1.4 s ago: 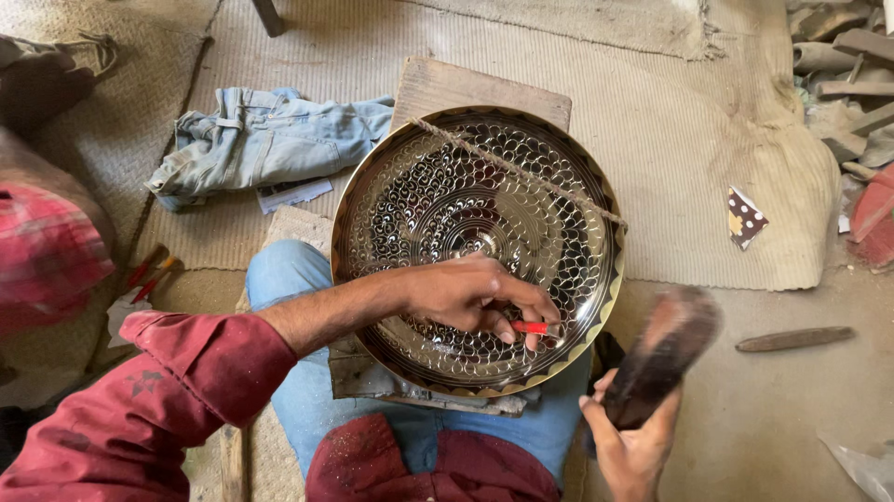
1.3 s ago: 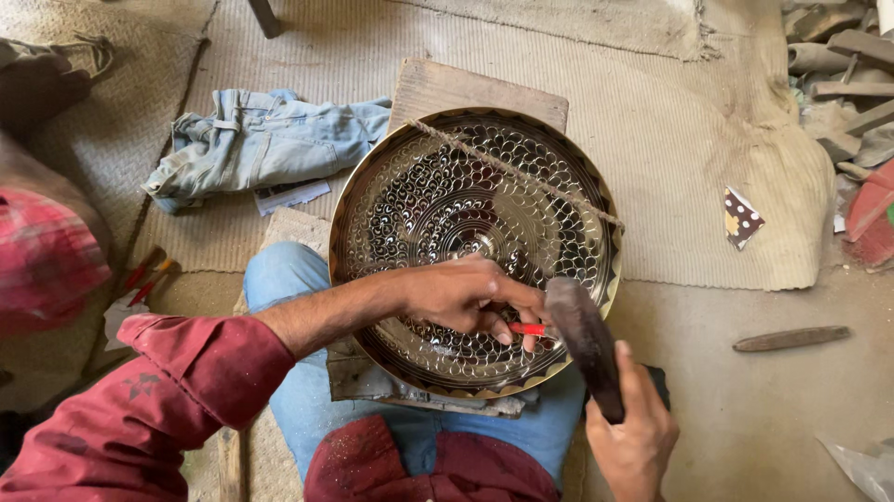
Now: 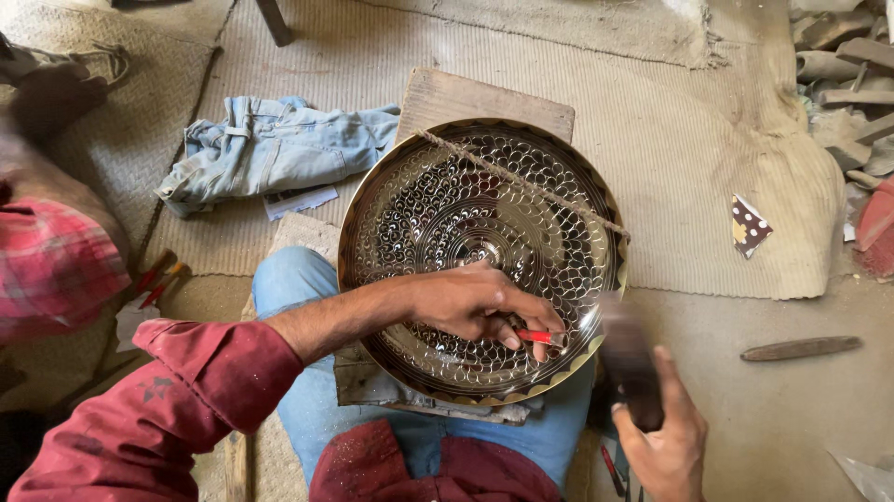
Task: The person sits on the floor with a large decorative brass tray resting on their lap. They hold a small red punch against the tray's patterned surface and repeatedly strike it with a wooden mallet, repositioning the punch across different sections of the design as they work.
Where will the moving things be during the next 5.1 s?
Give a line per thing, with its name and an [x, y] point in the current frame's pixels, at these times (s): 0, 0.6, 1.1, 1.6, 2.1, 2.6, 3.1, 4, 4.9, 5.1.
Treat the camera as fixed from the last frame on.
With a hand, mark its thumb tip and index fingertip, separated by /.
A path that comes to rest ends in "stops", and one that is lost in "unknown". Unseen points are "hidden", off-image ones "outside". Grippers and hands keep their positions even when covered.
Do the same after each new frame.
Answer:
small red metal punch: [538, 336] [539, 329] [510, 244] [514, 236] [495, 212] [505, 245] [508, 268] [515, 270] [522, 270] [523, 270]
dark wooden mallet: [631, 365] [666, 381] [631, 392] [672, 382] [679, 376] [678, 368] [692, 282] [606, 248] [641, 227] [637, 226]
left hand: [506, 339]/[561, 326] [521, 341]/[550, 326] [510, 267]/[525, 229] [510, 255]/[523, 222] [497, 237]/[503, 197] [513, 265]/[507, 229] [514, 288]/[510, 247] [518, 289]/[518, 253] [523, 287]/[526, 252] [523, 290]/[527, 252]
right hand: [621, 402]/[651, 355] [617, 396]/[667, 366] [559, 397]/[585, 383] [592, 404]/[639, 372] [595, 399]/[628, 390] [602, 396]/[637, 388] [634, 352]/[686, 296] [656, 304]/[639, 224] [658, 311]/[651, 211] [662, 311]/[648, 214]

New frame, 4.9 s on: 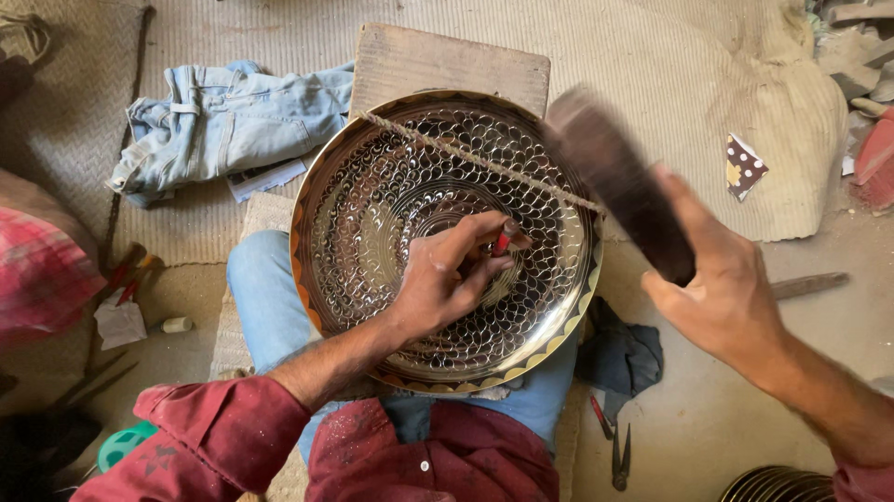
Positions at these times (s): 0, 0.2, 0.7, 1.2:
small red metal punch: [503, 240] [504, 240] [502, 237] [505, 264]
dark wooden mallet: [624, 188] [621, 187] [603, 197] [600, 244]
left hand: [505, 258]/[506, 221] [505, 259]/[507, 221] [505, 250]/[502, 219] [508, 284]/[514, 242]
right hand: [643, 274]/[634, 172] [647, 273]/[632, 175] [654, 262]/[657, 164] [646, 290]/[643, 225]

